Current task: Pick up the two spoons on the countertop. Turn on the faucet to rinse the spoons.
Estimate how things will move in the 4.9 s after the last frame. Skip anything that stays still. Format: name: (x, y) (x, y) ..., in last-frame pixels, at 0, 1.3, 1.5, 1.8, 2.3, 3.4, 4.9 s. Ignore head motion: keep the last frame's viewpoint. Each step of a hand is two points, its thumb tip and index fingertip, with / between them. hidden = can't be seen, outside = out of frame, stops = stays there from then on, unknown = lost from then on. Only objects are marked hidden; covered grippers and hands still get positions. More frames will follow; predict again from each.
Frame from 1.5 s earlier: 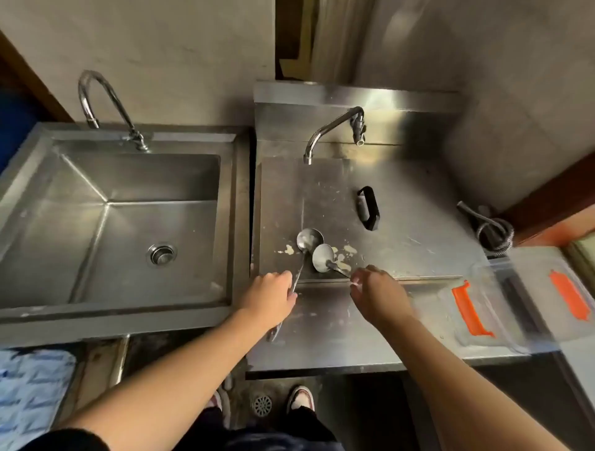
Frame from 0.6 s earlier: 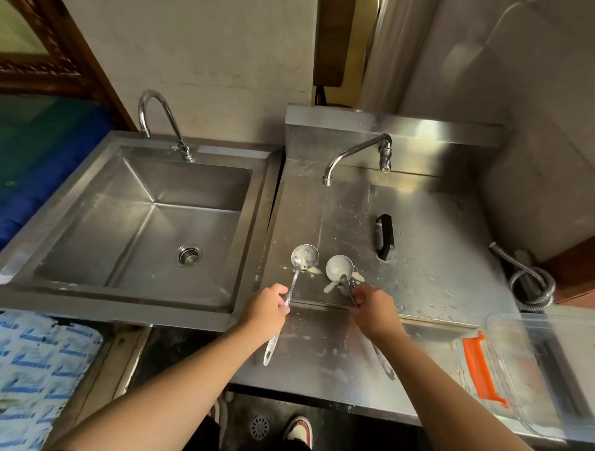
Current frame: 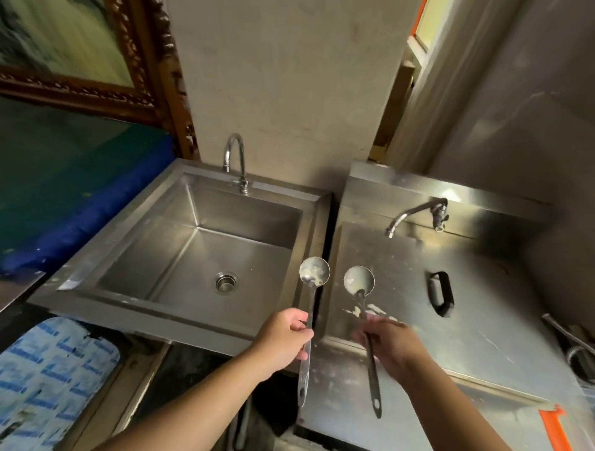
steel ladle spoon with plain handle: (314, 273) (153, 195) (177, 193) (207, 193) (226, 196) (228, 195) (231, 201)
steel ladle spoon with patterned handle: (359, 283) (176, 203) (198, 189) (228, 187) (250, 183) (253, 180) (248, 201)
left hand: (307, 331)/(308, 318) (150, 241)/(157, 238) (179, 229)/(180, 227) (208, 222)/(208, 218) (226, 188)/(228, 178) (233, 182)/(237, 180) (240, 204)/(237, 199)
right hand: (358, 332)/(357, 326) (169, 217)/(162, 227) (191, 206)/(190, 213) (222, 201)/(227, 208) (233, 201)/(244, 205) (238, 202)/(246, 200) (225, 211)/(233, 214)

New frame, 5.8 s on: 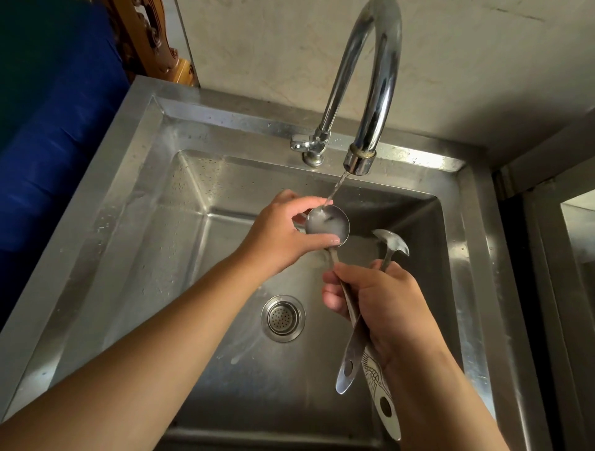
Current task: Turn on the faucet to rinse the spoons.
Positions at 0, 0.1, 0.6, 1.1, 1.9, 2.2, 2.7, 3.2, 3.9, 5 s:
steel ladle spoon with plain handle: (328, 227) (325, 227) (328, 219) (320, 222) (326, 228) (330, 226) (323, 206) (325, 203) (320, 210) (336, 210)
steel ladle spoon with patterned handle: (392, 243) (385, 246) (386, 239) (381, 242) (397, 234) (397, 229) (388, 216) (383, 222) (373, 223) (379, 223)
left hand: (339, 241)/(330, 201) (343, 244)/(329, 212) (316, 194)/(323, 182) (345, 240)/(323, 202) (332, 241)/(325, 200) (348, 236)/(322, 211) (307, 188)/(314, 181) (305, 212)/(315, 202) (344, 234)/(323, 193) (325, 184)/(341, 189)
right hand: (331, 266)/(345, 258) (327, 270)/(337, 264) (327, 257)/(334, 260) (321, 265)/(338, 266) (334, 267)/(356, 257) (338, 273)/(346, 263) (334, 248)/(334, 257) (327, 248)/(356, 267) (318, 264)/(342, 279) (330, 257)/(358, 276)

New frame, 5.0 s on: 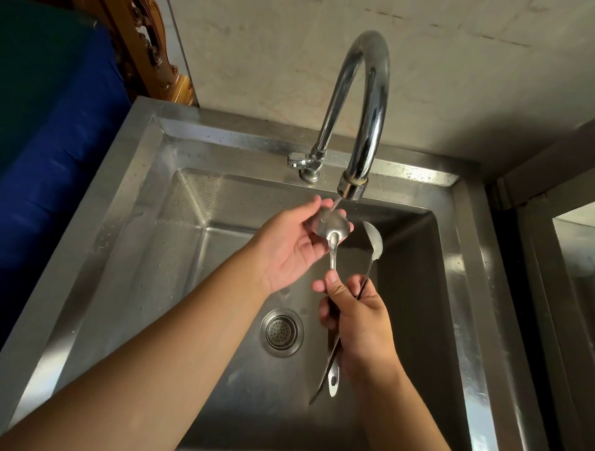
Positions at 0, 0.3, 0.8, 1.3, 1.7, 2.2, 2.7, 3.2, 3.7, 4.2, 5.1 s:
steel ladle spoon with plain handle: (332, 228) (321, 221) (310, 236) (288, 261) (315, 287) (296, 298) (299, 307) (300, 321) (322, 305) (297, 306) (327, 330)
steel ladle spoon with patterned handle: (374, 241) (367, 236) (356, 235) (333, 227) (322, 223) (308, 224) (316, 221) (321, 238) (332, 222) (316, 221) (324, 234)
left hand: (321, 202)/(336, 207) (340, 244)/(334, 206) (319, 205)/(329, 215) (285, 244)/(297, 238) (316, 283)/(312, 260) (311, 240)/(294, 222) (350, 233)/(326, 211) (341, 215)/(340, 224) (330, 192)/(342, 209) (350, 249)/(328, 210) (309, 198)/(339, 217)
right hand: (327, 275)/(354, 294) (318, 273)/(348, 291) (310, 291)/(341, 304) (340, 275)/(329, 293) (332, 258)/(331, 281) (317, 256)/(317, 283) (321, 272)/(318, 299) (320, 286)/(321, 315) (334, 272)/(321, 295) (319, 271)/(307, 300) (316, 291)/(313, 315)

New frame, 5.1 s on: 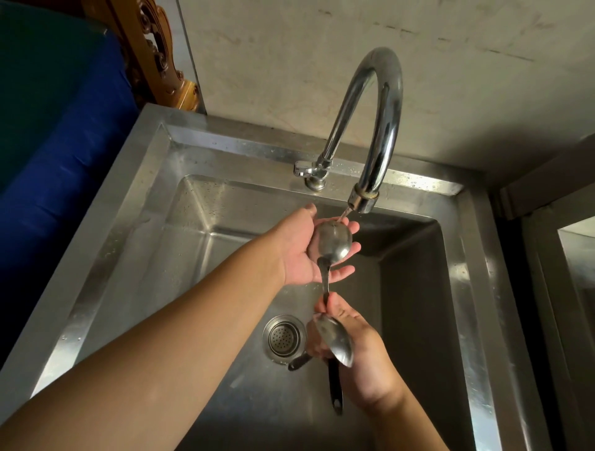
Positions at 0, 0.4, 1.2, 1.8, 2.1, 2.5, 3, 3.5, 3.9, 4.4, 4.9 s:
steel ladle spoon with plain handle: (334, 339) (324, 333) (308, 323) (317, 311) (321, 310) (310, 317) (311, 315) (301, 320) (300, 319) (313, 307) (304, 325)
steel ladle spoon with patterned handle: (331, 243) (313, 246) (329, 250) (333, 248) (327, 250) (320, 248) (327, 249) (324, 243) (322, 241) (329, 240) (325, 245)
left hand: (316, 206)/(346, 226) (293, 190)/(337, 220) (343, 265)/(337, 235) (322, 222)/(338, 223) (314, 258)/(330, 221) (339, 263)/(332, 233) (322, 226)/(337, 221) (320, 260)/(335, 222) (330, 260)/(336, 224) (321, 215)/(334, 207) (336, 255)/(331, 221)
right hand: (323, 301)/(320, 324) (318, 300)/(322, 320) (334, 312)/(333, 331) (337, 304)/(328, 317) (337, 304)/(326, 319) (328, 314)/(318, 326) (327, 298)/(315, 319) (323, 293)/(311, 317) (322, 294)/(309, 316) (327, 290)/(322, 311) (326, 297)/(318, 323)

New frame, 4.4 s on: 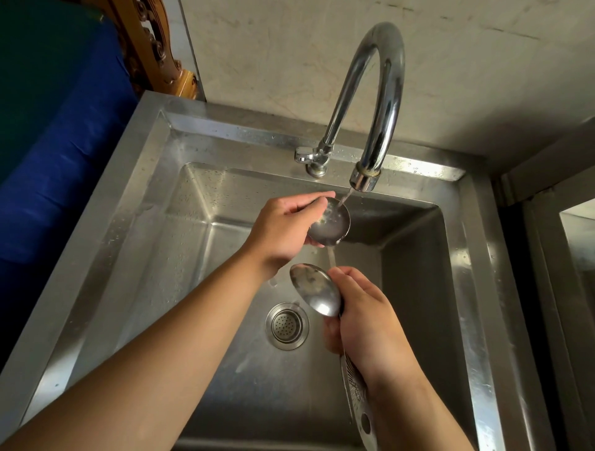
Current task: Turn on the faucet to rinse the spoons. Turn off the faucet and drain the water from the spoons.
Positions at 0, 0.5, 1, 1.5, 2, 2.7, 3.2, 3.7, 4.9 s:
steel ladle spoon with plain handle: (316, 289) (308, 307) (326, 308) (324, 310) (340, 275) (385, 117) hidden hidden hidden
steel ladle spoon with patterned handle: (331, 223) (327, 229) (350, 222) (351, 233) (379, 225) hidden hidden hidden hidden
left hand: (323, 200)/(336, 191) (338, 239)/(333, 205) (294, 189)/(308, 149) (302, 252)/(312, 222) (306, 360)/(312, 358) unknown
right hand: (330, 273)/(325, 291) (329, 280)/(321, 304) (356, 279)/(346, 307) (353, 294)/(344, 326) (349, 286)/(339, 291) unknown

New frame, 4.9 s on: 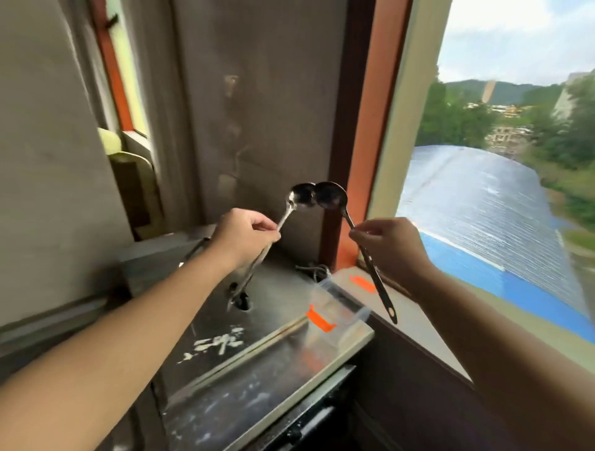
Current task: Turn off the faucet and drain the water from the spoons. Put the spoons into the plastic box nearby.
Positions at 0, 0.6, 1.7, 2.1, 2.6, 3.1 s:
steel ladle spoon with plain handle: (301, 196) (351, 286) (346, 297) stops
steel ladle spoon with patterned handle: (331, 197) (394, 267) (368, 282) (362, 279) (340, 312) (342, 312)
left hand: (279, 236)/(276, 233) (332, 288)/(334, 288) (339, 281)/(335, 291) (338, 301)/(343, 312) (335, 305)/(338, 319) (339, 301)/(336, 321)
right hand: (352, 232)/(351, 234) (395, 295)/(395, 299) (359, 302)/(358, 301) (348, 300)/(350, 297) (349, 312)/(350, 320) (356, 312)/(353, 315)

